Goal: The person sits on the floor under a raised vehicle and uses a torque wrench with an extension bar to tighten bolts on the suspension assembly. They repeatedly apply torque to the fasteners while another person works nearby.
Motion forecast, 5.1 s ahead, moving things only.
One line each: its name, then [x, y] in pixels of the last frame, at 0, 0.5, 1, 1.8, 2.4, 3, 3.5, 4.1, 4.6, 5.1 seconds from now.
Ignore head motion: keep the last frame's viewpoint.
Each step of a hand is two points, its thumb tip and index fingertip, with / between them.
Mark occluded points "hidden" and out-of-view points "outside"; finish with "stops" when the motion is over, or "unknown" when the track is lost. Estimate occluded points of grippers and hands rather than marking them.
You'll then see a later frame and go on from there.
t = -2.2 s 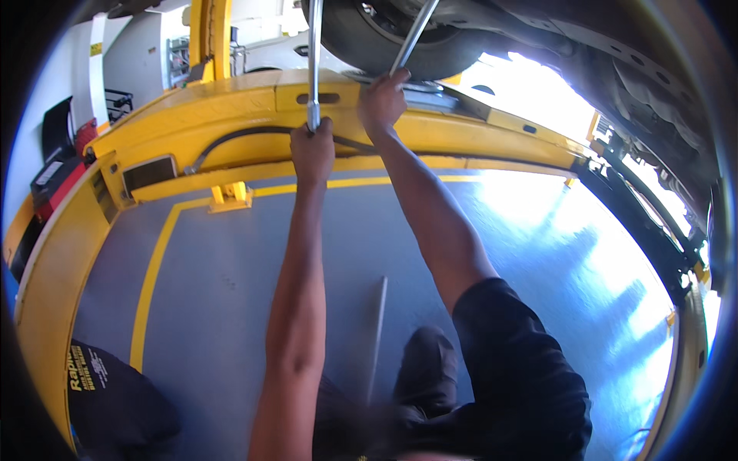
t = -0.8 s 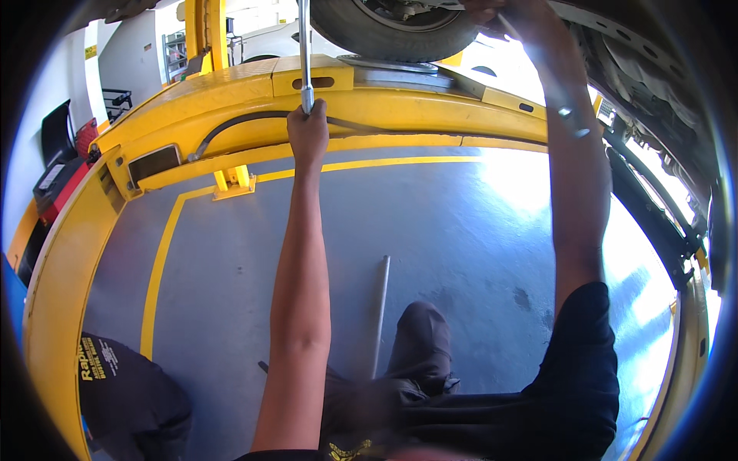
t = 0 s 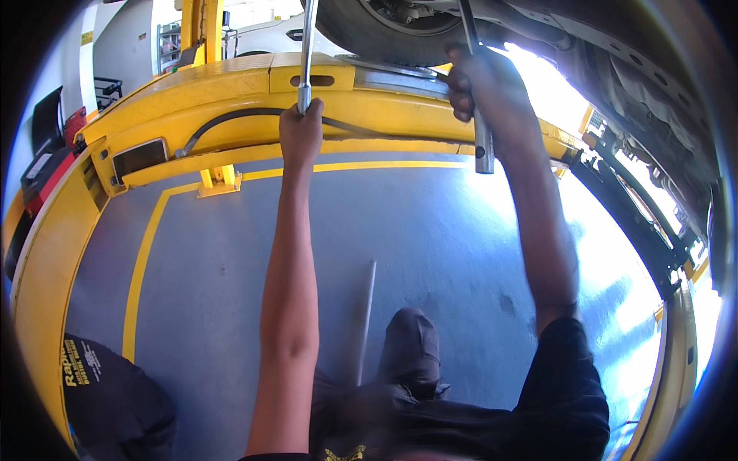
long chrome torque wrench: [307, 55] [301, 51] [297, 45] [288, 57] [300, 35] [305, 46] [300, 41] [299, 94] [304, 59] [289, 4]
chrome breaker bar with socket: [473, 52] [397, 42] [425, 50] [408, 268] [381, 311] stops
gray metal extension pipe: [367, 323] [367, 323] [367, 323] [367, 323] [367, 323] [363, 317] [353, 273] [310, 213] [304, 194] [270, 193]
left hand: [319, 101]/[313, 127] [312, 101]/[307, 126] [309, 101]/[302, 127] [307, 96]/[302, 120] [325, 90]/[317, 110] [324, 87]/[320, 105] [318, 86]/[323, 92] [322, 87]/[323, 103] [339, 86]/[319, 97] [312, 14]/[288, 43]
right hand: [454, 46]/[444, 57] [389, 36]/[385, 51] [431, 32]/[417, 55] [406, 267]/[394, 274] [375, 317]/[382, 317] [352, 319]/[351, 325] [343, 315]/[343, 312] [332, 289]/[327, 279] [327, 272]/[322, 264] [305, 296]/[308, 296]

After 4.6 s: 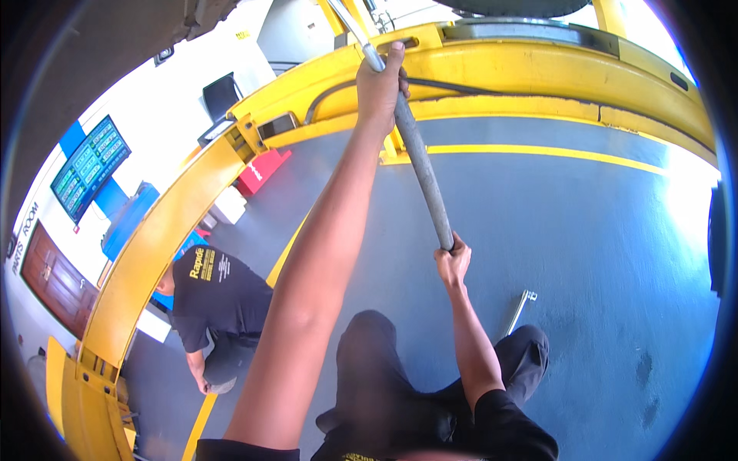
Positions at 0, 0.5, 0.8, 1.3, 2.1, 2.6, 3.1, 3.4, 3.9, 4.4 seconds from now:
long chrome torque wrench: [355, 29] outside outside outside [344, 3] outside outside stops
gray metal extension pipe: [420, 161] [400, 159] [408, 158] [419, 163] [430, 204] [433, 195] [435, 205] [429, 225] [408, 247] [405, 233]
left hand: [401, 43]/[396, 59] outside/[345, 19] outside/[352, 24] outside/[368, 18] [348, 8]/[362, 20] outside/[363, 18] outside/[363, 16] outside/[355, 13] outside/[348, 5] outside/[350, 10]
right hand: [446, 251]/[445, 241] [424, 271]/[434, 273] [430, 266]/[437, 269] [444, 273]/[451, 277] [437, 321]/[445, 330] [437, 318]/[444, 332] [438, 319]/[445, 334] [430, 336]/[436, 352] [412, 381]/[419, 390] [410, 371]/[415, 386]

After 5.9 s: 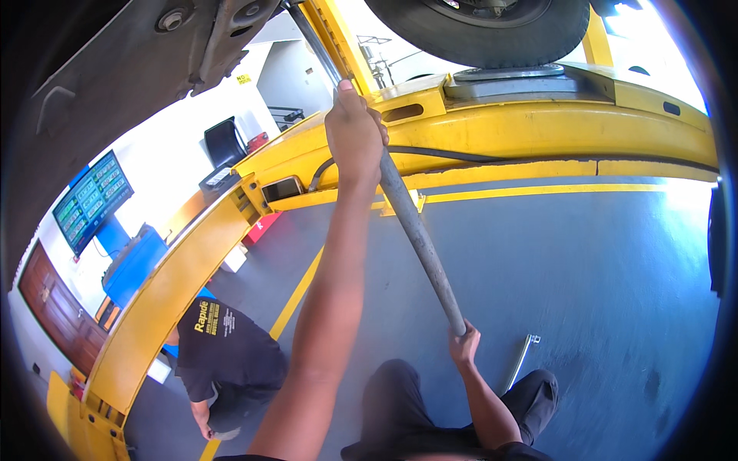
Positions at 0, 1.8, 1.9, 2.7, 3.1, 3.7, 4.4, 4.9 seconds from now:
long chrome torque wrench: [326, 60] [340, 92] [340, 90] [346, 77] [343, 63] [376, 84] [356, 84] [322, 105]
gray metal extension pipe: [415, 230] [463, 347] stops
left hand: [342, 82]/[365, 111] [365, 106]/[373, 133] [365, 107]/[373, 132] [368, 100]/[367, 116] [370, 90]/[375, 100] outside outside outside
right hand: [451, 329]/[456, 327] [456, 362]/[466, 361] [458, 345]/[468, 342] [480, 157]/[484, 163] [477, 150]/[482, 157] [486, 146]/[494, 151] [368, 127]/[377, 128] [309, 148]/[330, 165]

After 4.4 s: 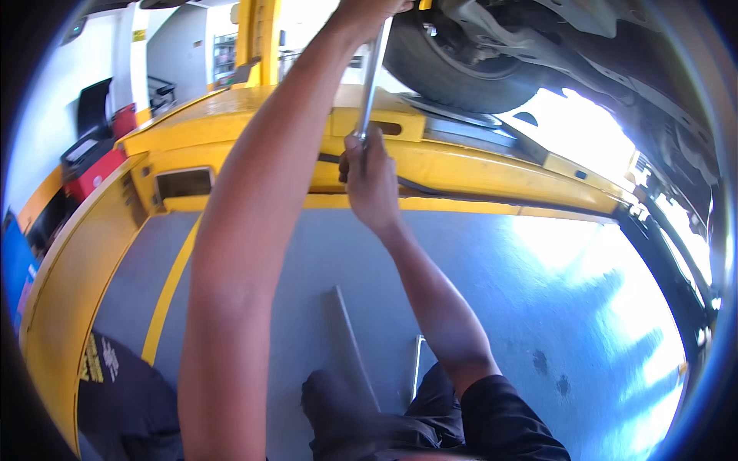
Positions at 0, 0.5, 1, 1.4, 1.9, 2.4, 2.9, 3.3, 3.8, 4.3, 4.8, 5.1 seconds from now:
long chrome torque wrench: [370, 86] [370, 103] [328, 90] [315, 78] [369, 96] [353, 84] [457, 57] [409, 60] [407, 79] [395, 82] [392, 90] [385, 92]
left hand: outside outside outside outside outside outside [436, 40]/[471, 76] [417, 89]/[408, 97] [410, 110]/[385, 104] [399, 117]/[375, 116] [413, 118]/[396, 131] [402, 119]/[391, 139]
right hand: [355, 136]/[358, 139] [363, 157]/[362, 182] [362, 137]/[329, 195] [375, 125]/[347, 183] [465, 134]/[406, 189] [464, 149]/[426, 164] [461, 169]/[445, 149] [413, 168]/[406, 153] [413, 195]/[422, 181] [408, 190]/[419, 177] [403, 188]/[422, 173] [402, 188]/[421, 173]

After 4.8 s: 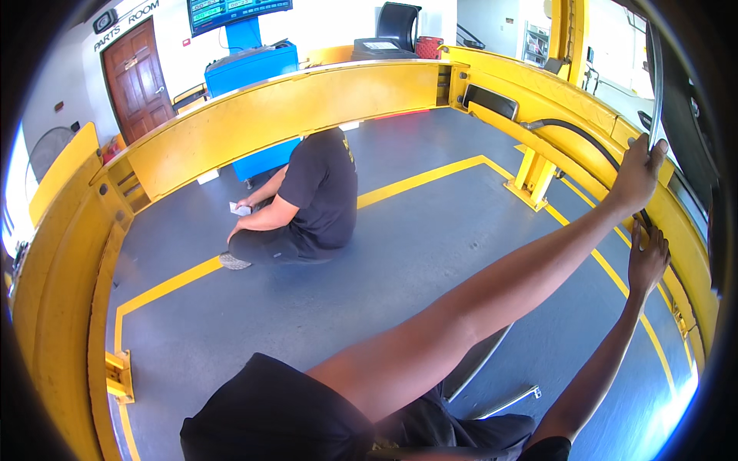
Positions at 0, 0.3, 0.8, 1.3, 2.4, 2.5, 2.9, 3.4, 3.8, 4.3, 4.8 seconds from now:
long chrome torque wrench: [656, 115] [651, 112] [654, 111] [648, 108] [647, 108] [647, 107] [647, 136] [661, 104] [645, 115] [643, 132] [654, 140]
left hand: [664, 143]/[653, 154] [657, 137]/[649, 157] [653, 141]/[645, 154] [647, 132]/[639, 133] [647, 132]/[638, 128] [646, 131]/[638, 130] [652, 143]/[647, 157] [659, 119]/[650, 149] [655, 87]/[659, 117] unknown
right hand: [639, 225]/[657, 228] [639, 224]/[656, 227] [641, 223]/[657, 227] [651, 222]/[652, 236] [653, 222]/[653, 233] [653, 222]/[652, 235] [651, 224]/[649, 236] [650, 222]/[645, 235] [650, 223]/[645, 234] [646, 224]/[646, 231] [659, 149]/[636, 145]

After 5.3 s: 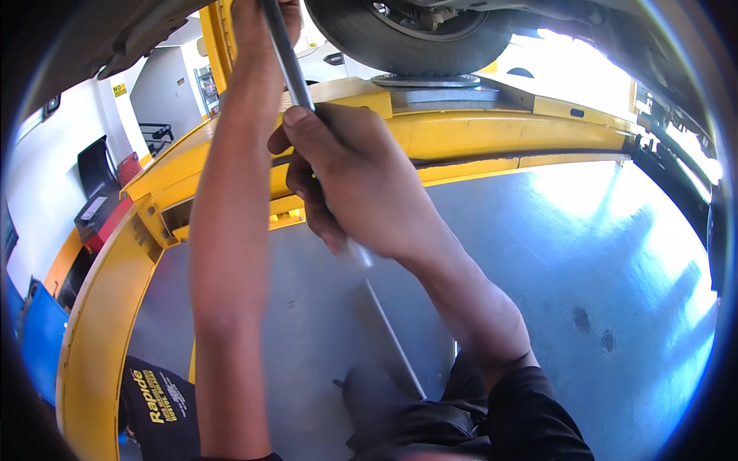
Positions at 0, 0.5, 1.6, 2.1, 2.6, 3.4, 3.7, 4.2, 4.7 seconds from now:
long chrome torque wrench: [302, 104] [307, 53] [306, 84] [316, 78] [321, 82] [261, 75] [263, 84] [257, 95] [279, 106]
left hand: outside outside outside outside outside outside outside outside outside/[262, 4]
right hand: [302, 124]/[298, 163] [315, 97]/[320, 106] [319, 94]/[306, 142] [336, 80]/[312, 129] [341, 79]/[309, 123] [290, 48]/[245, 107] [278, 64]/[245, 124] [270, 86]/[265, 132] [280, 106]/[281, 139]

